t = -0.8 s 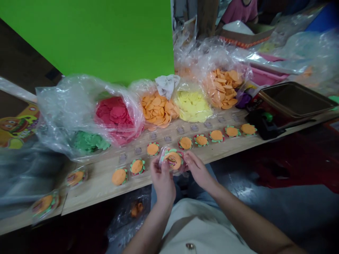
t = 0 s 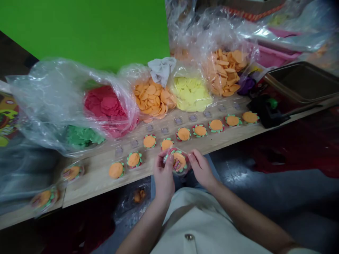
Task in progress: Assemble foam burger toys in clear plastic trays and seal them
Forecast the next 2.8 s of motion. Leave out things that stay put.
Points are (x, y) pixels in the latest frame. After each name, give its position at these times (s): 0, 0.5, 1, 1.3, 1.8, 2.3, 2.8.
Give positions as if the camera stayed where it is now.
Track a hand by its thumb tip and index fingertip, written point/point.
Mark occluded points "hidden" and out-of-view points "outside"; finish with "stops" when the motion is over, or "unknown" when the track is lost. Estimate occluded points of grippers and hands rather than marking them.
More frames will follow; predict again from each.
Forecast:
foam burger in clear plastic clamshell: (177, 162) (180, 175) (186, 179) (184, 171) (183, 161) (180, 184) (184, 216)
left hand: (172, 156)/(169, 153) (170, 165)/(173, 164) (176, 167)/(179, 168) (185, 172)/(181, 160) (189, 164)/(178, 153) (186, 194)/(182, 178) (186, 206)/(187, 205)
right hand: (189, 156)/(189, 163) (190, 164)/(189, 169) (196, 163)/(199, 175) (191, 153)/(197, 164) (196, 151)/(194, 157) (186, 181)/(189, 181) (192, 209)/(193, 211)

